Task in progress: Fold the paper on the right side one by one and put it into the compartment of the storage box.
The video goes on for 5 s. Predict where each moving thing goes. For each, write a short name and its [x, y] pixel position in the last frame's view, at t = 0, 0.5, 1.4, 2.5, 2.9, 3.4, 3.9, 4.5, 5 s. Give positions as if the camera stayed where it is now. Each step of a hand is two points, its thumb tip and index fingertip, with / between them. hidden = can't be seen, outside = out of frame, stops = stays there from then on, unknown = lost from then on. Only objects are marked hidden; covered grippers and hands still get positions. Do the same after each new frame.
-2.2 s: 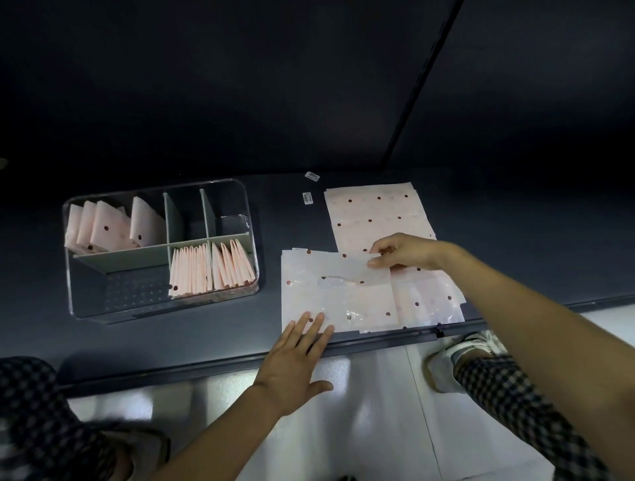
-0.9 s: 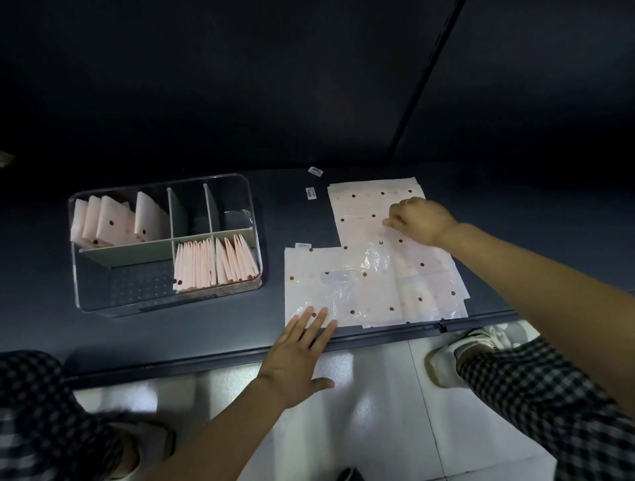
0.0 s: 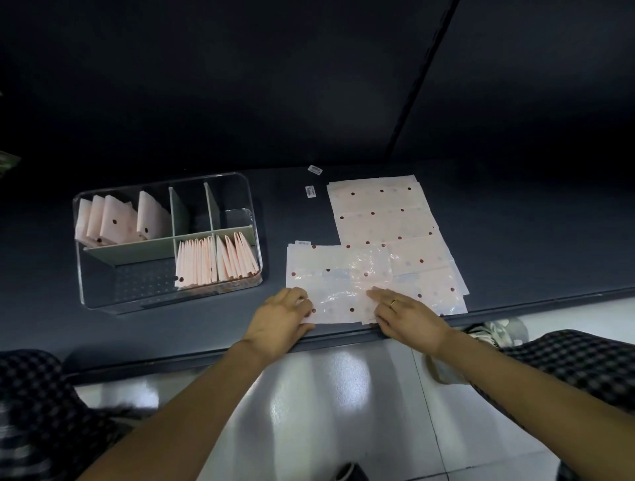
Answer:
pink polka-dot bag: [341, 284] [345, 282] [342, 276] [332, 296] [331, 291] [331, 290] [331, 291] [302, 316] [224, 285]
left hand: [314, 320]/[309, 308] [293, 294]/[292, 293] [350, 333]/[344, 289] [313, 320]/[311, 312] [312, 299]/[306, 305] [349, 354]/[342, 303] [344, 362]/[344, 307] [283, 320]/[271, 301] [224, 255]/[233, 254]
right hand: [386, 323]/[384, 320] [385, 294]/[386, 282] [375, 271]/[389, 265] [349, 320]/[343, 314] [344, 301]/[353, 307] [350, 281]/[357, 285] [328, 263]/[324, 255] [316, 295]/[321, 288] [219, 278]/[226, 266]

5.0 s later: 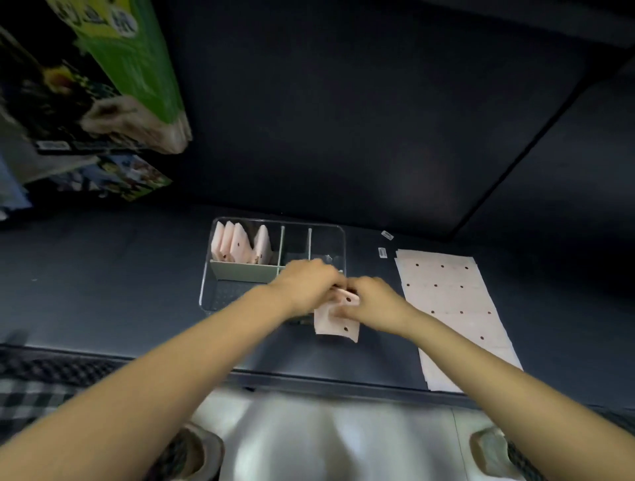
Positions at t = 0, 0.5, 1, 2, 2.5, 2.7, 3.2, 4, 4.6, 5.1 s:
pink polka-dot bag: [335, 315] [285, 231] [241, 226] [258, 248] stops
pink polka-dot bag: [454, 310] [454, 310] [454, 310] [452, 318] [453, 328] [431, 348] [405, 351] [392, 347] stops
left hand: [341, 291]/[345, 292] [260, 251]/[253, 234] [232, 246]/[234, 243] [368, 383]/[372, 355] [410, 388]/[417, 339] [409, 374]/[415, 358] [381, 331]/[376, 350] [387, 415]/[388, 368] [375, 404]/[379, 370] [367, 390]/[368, 379]
right hand: [330, 309]/[334, 301] [290, 220]/[297, 221] [242, 227]/[243, 248] [448, 388]/[450, 376] [429, 368]/[436, 369] [424, 380]/[425, 381] [460, 339]/[470, 346] [442, 324]/[446, 326] [440, 410]/[438, 380] [464, 418]/[451, 400]

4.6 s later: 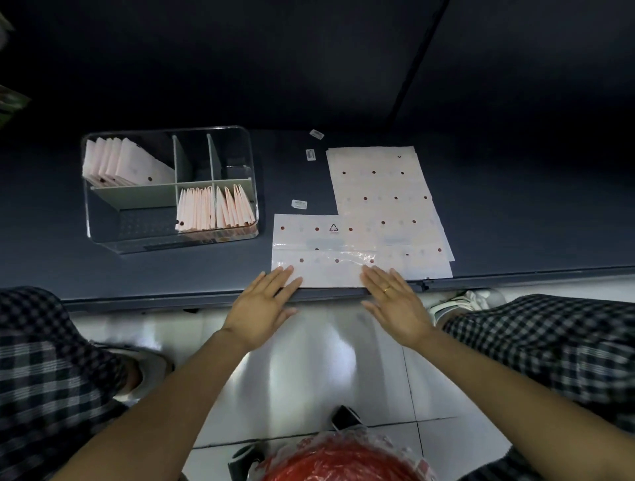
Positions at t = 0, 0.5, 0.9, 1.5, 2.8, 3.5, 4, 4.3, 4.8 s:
pink polka-dot bag: [325, 250] [325, 249] [326, 247] [326, 239] [327, 253] [327, 277] [322, 256] [319, 249] [318, 250]
left hand: [297, 305]/[301, 274] [290, 294]/[289, 283] [294, 274]/[293, 277] [291, 247]/[274, 216] [316, 286]/[312, 254] [304, 313]/[314, 286] [310, 272]/[308, 275] [309, 271]/[304, 257] [331, 313]/[320, 267]
right hand: [362, 299]/[363, 273] [388, 302]/[374, 290] [350, 290]/[360, 266] [360, 235]/[363, 237] [355, 270]/[359, 255] [368, 297]/[340, 266] [337, 277]/[335, 271] [330, 259]/[351, 259] [318, 237]/[314, 236]

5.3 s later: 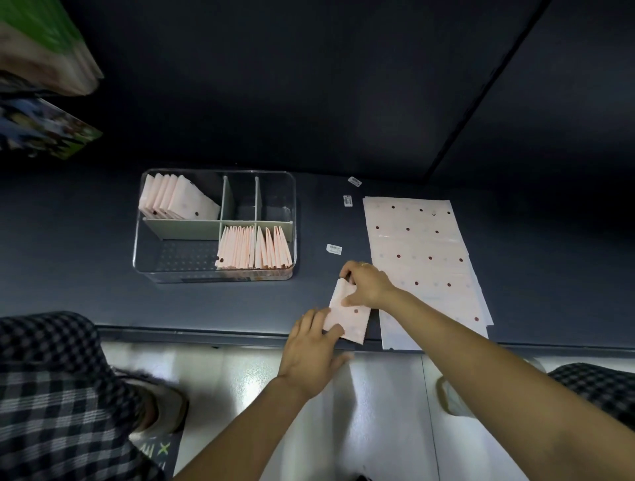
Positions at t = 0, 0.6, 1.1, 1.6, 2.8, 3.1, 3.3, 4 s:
pink polka-dot bag: [348, 311] [322, 287] [243, 235] [209, 181] [198, 199] stops
pink polka-dot bag: [423, 266] [423, 266] [423, 266] [423, 266] [423, 266] [423, 266] [418, 272] [415, 285]
left hand: [352, 348]/[341, 326] [300, 293]/[303, 293] [235, 202]/[241, 196] [178, 207]/[183, 195] [240, 235]/[250, 221] [322, 338]/[332, 310] [318, 363]/[331, 321] [354, 352]/[359, 301]
right hand: [342, 302]/[342, 277] [337, 286]/[347, 274] [240, 226]/[250, 221] [210, 170]/[217, 173] [315, 229]/[311, 224] [409, 343]/[410, 310] [410, 355]/[410, 318] [389, 332]/[385, 333]

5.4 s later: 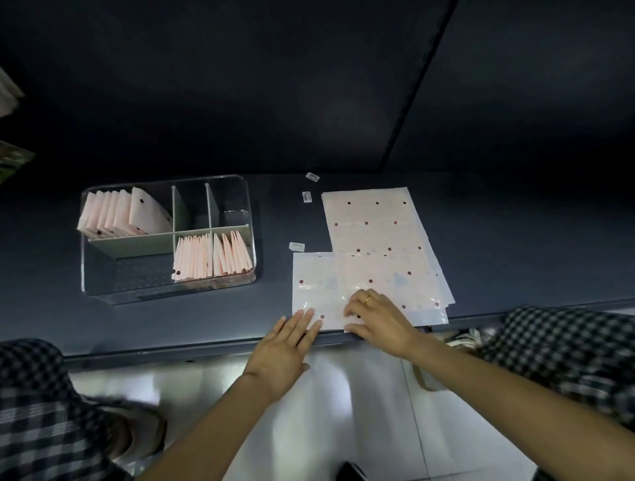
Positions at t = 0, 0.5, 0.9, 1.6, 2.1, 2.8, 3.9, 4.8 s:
pink polka-dot bag: [344, 291] [344, 290] [331, 300] [334, 298] [334, 299] [329, 265] [331, 286] [326, 261]
left hand: [312, 355]/[319, 313] [318, 337]/[321, 305] [307, 307]/[305, 312] [332, 344]/[328, 304] [330, 345]/[330, 307] [311, 261]/[319, 266] [280, 242]/[304, 234] [291, 262]/[295, 265]
right hand: [345, 324]/[346, 311] [356, 315]/[356, 317] [341, 315]/[341, 312] [328, 284]/[325, 272] [330, 291]/[335, 283] [332, 258]/[326, 255] [355, 248]/[348, 255] [336, 227]/[333, 247]

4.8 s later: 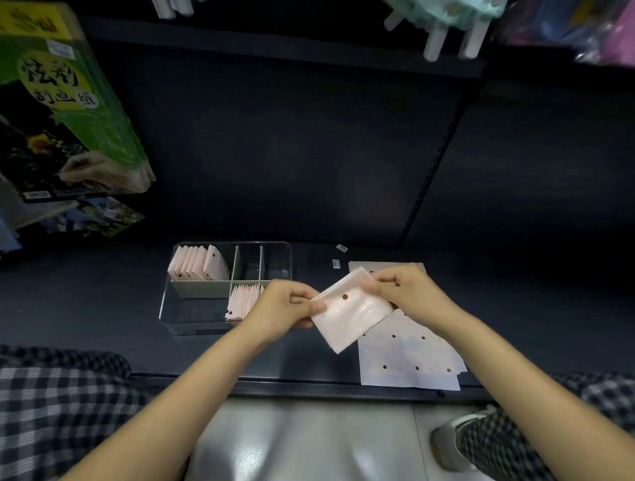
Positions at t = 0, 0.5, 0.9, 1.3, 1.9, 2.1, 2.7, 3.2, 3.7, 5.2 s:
pink polka-dot bag: [350, 308] [289, 273] [238, 248] [220, 257] [215, 264] [224, 262] stops
pink polka-dot bag: [406, 335] [406, 335] [406, 335] [406, 335] [406, 335] [406, 335] [398, 325] [375, 346] [374, 341] [371, 339]
left hand: [325, 304]/[328, 307] [274, 282]/[269, 269] [209, 274]/[204, 263] [207, 276]/[205, 261] [206, 280]/[202, 264] [255, 298]/[261, 282] [309, 388]/[312, 349] [341, 379]/[344, 339] [340, 337]/[343, 331] [341, 374]/[342, 351]
right hand: [359, 280]/[357, 294] [294, 273]/[292, 271] [238, 246]/[239, 245] [219, 264]/[220, 267] [219, 259]/[213, 265] [298, 289]/[292, 285] [393, 402]/[393, 393] [365, 363]/[365, 364] [365, 320]/[374, 322] [384, 389]/[387, 385]

